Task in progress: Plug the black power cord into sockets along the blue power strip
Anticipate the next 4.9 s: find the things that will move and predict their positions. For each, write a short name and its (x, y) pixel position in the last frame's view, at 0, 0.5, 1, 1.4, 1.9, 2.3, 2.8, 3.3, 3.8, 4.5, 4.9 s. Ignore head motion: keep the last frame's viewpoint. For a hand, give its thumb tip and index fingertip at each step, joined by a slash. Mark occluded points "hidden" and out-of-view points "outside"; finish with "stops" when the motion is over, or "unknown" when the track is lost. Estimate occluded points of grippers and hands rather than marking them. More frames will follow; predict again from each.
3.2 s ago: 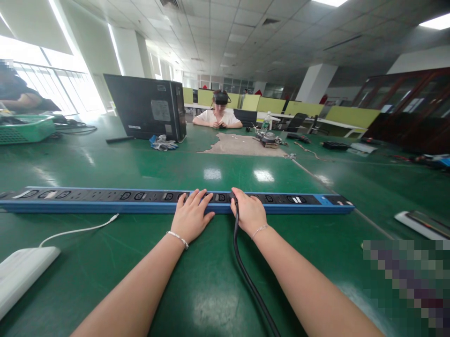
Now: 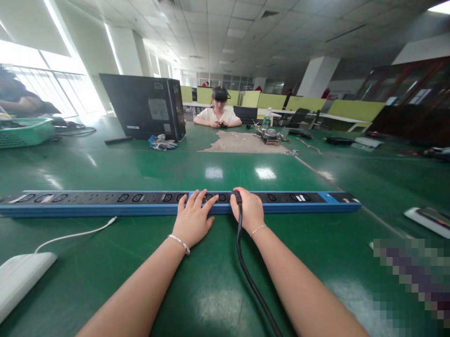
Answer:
black power cord: (241, 259) (241, 259) (239, 260) (245, 259) (312, 260) (313, 262) (309, 261) (309, 264) (300, 265) stops
right hand: (233, 195)/(232, 191) (234, 195)/(233, 190) (234, 195)/(232, 190) (240, 189)/(237, 184) (290, 184)/(285, 180) (289, 187)/(285, 186) (287, 189)/(282, 187) (287, 192)/(282, 189) (285, 195)/(281, 189) stops

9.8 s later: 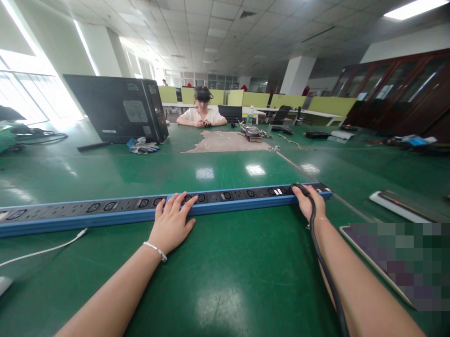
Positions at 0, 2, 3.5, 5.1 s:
black power cord: (319, 253) (339, 251) (333, 256) hidden
right hand: (294, 188)/(296, 187) (322, 183)/(318, 181) (306, 186)/(305, 185) unknown

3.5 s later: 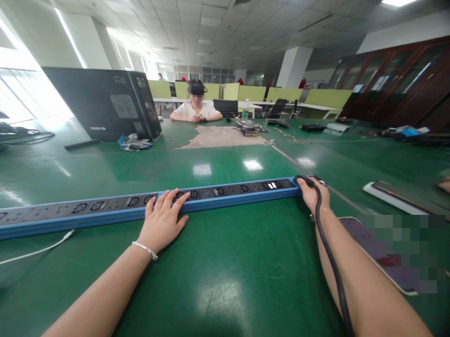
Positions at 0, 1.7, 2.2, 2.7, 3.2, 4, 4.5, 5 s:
black power cord: (327, 247) hidden hidden hidden (330, 245) (320, 245) (320, 246) (316, 247)

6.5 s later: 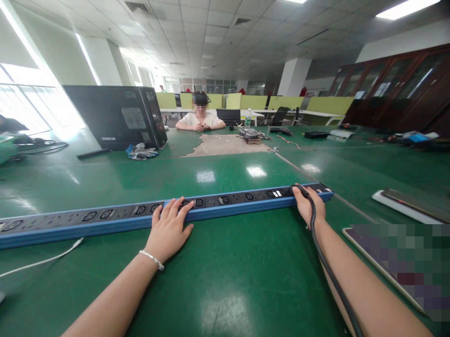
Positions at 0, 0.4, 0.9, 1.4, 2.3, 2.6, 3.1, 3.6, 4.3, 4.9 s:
black power cord: (319, 252) (322, 252) (320, 250) (321, 251) (321, 250) (320, 250) (320, 248) (331, 247) (300, 249) (289, 252)
right hand: (294, 188)/(294, 186) (294, 188)/(295, 186) (295, 188)/(294, 187) (295, 188)/(293, 189) (295, 188)/(295, 188) (295, 188)/(294, 188) (295, 188)/(296, 187) (309, 181)/(305, 182) (269, 186)/(266, 185) (262, 190)/(261, 186)

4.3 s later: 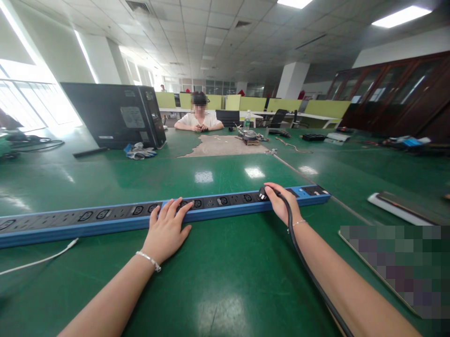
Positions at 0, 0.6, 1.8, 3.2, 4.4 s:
black power cord: (297, 251) (287, 253) (281, 259) (281, 264) (262, 258)
right hand: (267, 188)/(264, 186) (260, 191)/(259, 187) (259, 196)/(261, 190) (259, 195)/(258, 191) (228, 195)/(227, 191)

